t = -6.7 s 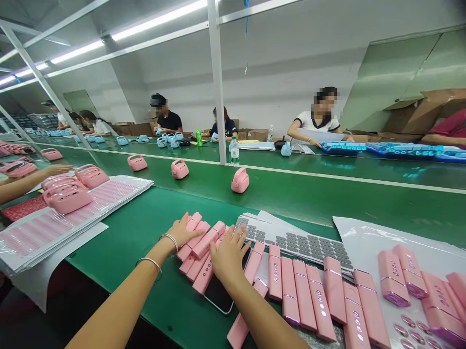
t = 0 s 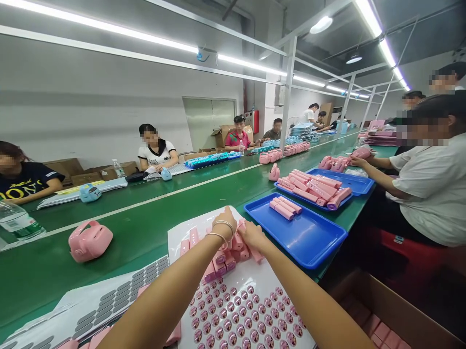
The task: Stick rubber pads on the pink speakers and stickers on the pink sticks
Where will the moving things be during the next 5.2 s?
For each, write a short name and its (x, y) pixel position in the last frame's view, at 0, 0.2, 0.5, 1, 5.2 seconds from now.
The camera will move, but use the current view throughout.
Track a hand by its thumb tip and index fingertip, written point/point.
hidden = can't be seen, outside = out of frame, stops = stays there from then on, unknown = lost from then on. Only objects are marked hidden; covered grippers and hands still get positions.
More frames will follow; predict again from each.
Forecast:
left hand: (235, 220)/(229, 214) (229, 221)/(222, 219) (229, 226)/(220, 224) (232, 235)/(224, 221) (300, 335)/(295, 336)
right hand: (238, 227)/(240, 224) (236, 231)/(239, 226) (241, 236)/(246, 228) (246, 238)/(248, 231) outside

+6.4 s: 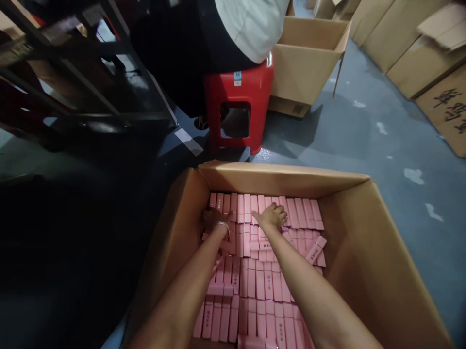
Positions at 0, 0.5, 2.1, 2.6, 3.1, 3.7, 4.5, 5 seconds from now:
bunch of pink sticks: hidden hidden (239, 239) (238, 246) (240, 246) (275, 299) (281, 299) hidden
left hand: (225, 210)/(214, 209) (228, 210)/(216, 207) (232, 235)/(223, 230) (232, 236)/(228, 236) unknown
right hand: (260, 209)/(271, 204) (257, 223)/(266, 211) (249, 234)/(251, 234) (248, 239)/(248, 239) (242, 235)/(243, 232) (274, 284)/(271, 275) (287, 294)/(278, 264) unknown

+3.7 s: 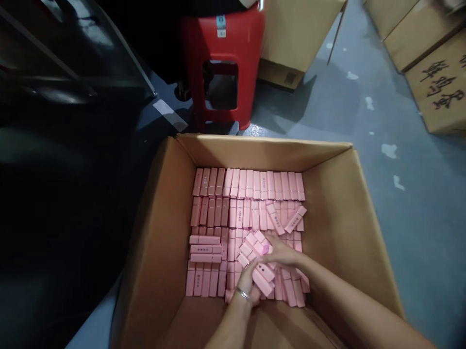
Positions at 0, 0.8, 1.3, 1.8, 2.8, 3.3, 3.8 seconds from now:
left hand: (256, 254)/(262, 255) (263, 254)/(259, 240) unknown
right hand: (257, 248)/(254, 241) (267, 254)/(261, 231) unknown

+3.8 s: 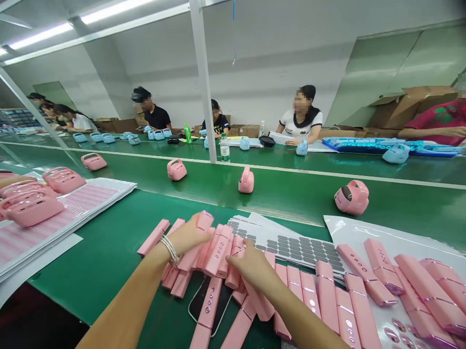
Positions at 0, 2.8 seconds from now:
bunch of pink sticks: (220, 257) (241, 258)
left hand: (210, 234)/(204, 222) (258, 249)/(254, 233)
right hand: (231, 257)/(240, 246) outside

